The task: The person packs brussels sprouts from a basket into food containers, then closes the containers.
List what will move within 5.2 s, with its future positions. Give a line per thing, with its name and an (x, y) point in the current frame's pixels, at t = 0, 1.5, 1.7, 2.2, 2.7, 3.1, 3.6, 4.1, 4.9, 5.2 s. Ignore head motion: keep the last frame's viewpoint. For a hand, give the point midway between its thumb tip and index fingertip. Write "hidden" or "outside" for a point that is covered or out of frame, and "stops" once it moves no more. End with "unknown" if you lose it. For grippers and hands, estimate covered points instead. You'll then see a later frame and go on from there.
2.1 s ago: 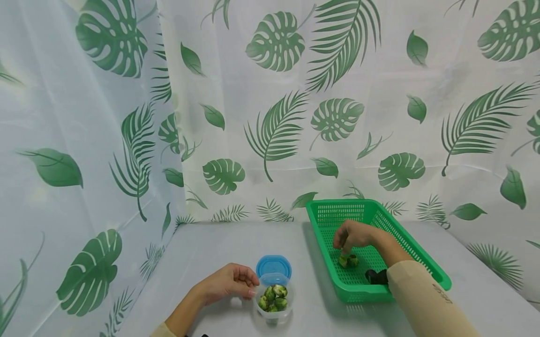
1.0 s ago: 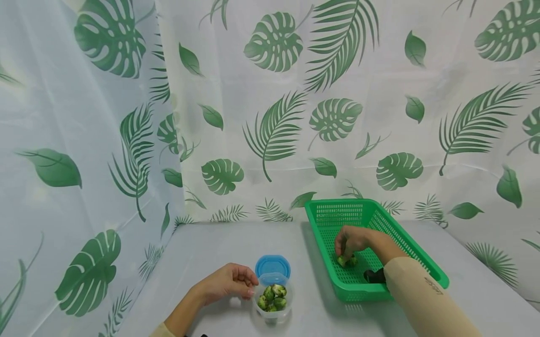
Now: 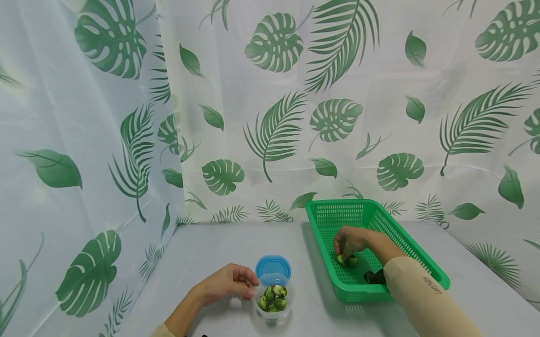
green brussels sprout: (341, 258) (331, 225) (328, 221) (320, 214) (315, 210) (308, 207) (301, 207) (295, 213) (285, 230) (282, 237)
right hand: (348, 257) (337, 222) (334, 218) (326, 212) (322, 209) (317, 204) (312, 206) (306, 213) (297, 230) (294, 237)

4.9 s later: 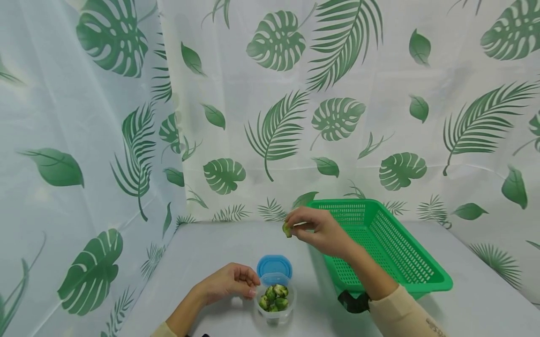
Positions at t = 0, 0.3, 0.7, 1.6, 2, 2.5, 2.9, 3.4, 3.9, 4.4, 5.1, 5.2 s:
green brussels sprout: (287, 229) (284, 236) (285, 239) (281, 250) (280, 268) (280, 288) (280, 292) (281, 297) (282, 301) (282, 305) stops
right hand: (299, 230) (296, 236) (296, 239) (292, 251) (289, 268) (290, 283) (289, 291) (289, 295) (288, 299) (288, 302) stops

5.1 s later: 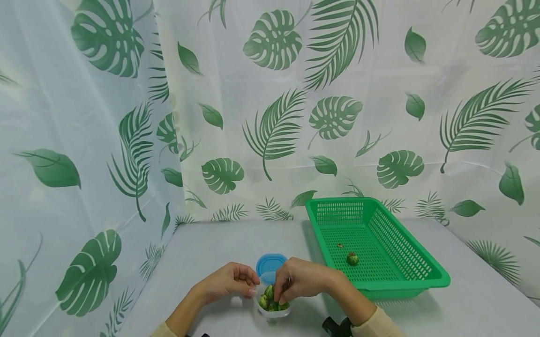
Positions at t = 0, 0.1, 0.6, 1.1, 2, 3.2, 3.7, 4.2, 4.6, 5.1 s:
right hand: (287, 302) (287, 302) (286, 299) (283, 283) (287, 250) (318, 221) (325, 218) (332, 217) (338, 216) (342, 219)

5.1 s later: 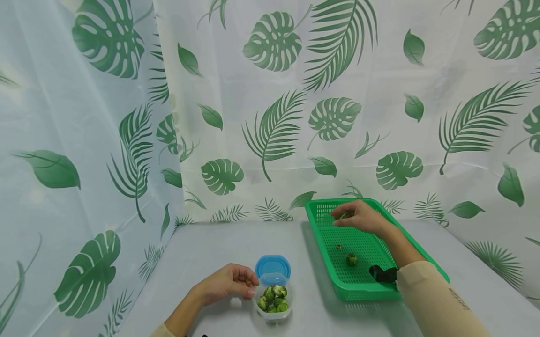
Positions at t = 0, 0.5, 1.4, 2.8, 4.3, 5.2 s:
green brussels sprout: (352, 259) (352, 259) (352, 259) (351, 259) (349, 256) (339, 237)
right hand: (341, 220) (344, 228) (348, 242) (359, 256) (360, 254) (347, 234)

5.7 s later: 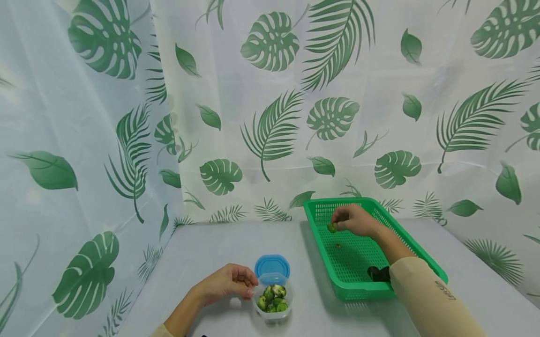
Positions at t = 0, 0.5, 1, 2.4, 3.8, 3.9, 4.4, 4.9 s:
green brussels sprout: (332, 227) (323, 219) (310, 221) (285, 234) (278, 257) (278, 261) (275, 270) (272, 280)
right hand: (342, 225) (332, 217) (320, 218) (297, 234) (291, 255) (289, 258) (285, 268) (282, 279)

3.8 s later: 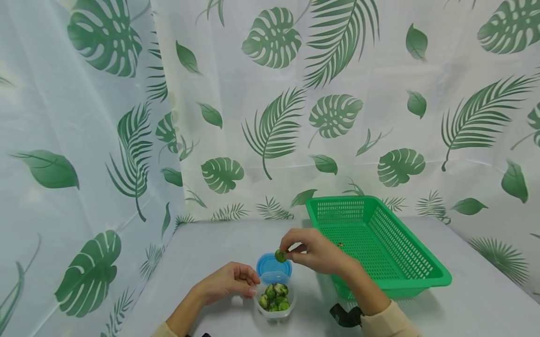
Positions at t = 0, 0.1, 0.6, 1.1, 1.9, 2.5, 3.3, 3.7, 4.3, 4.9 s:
green brussels sprout: (280, 256) (280, 259) (277, 269) (274, 279) (272, 293) (272, 298) stops
left hand: (266, 286) (267, 286) (267, 286) (267, 286) (267, 286) (266, 286) (267, 286) (268, 283) (267, 259) (269, 265)
right hand: (293, 255) (291, 257) (287, 268) (284, 278) (281, 290) (280, 295) (275, 280) (273, 252) (285, 252) (289, 264)

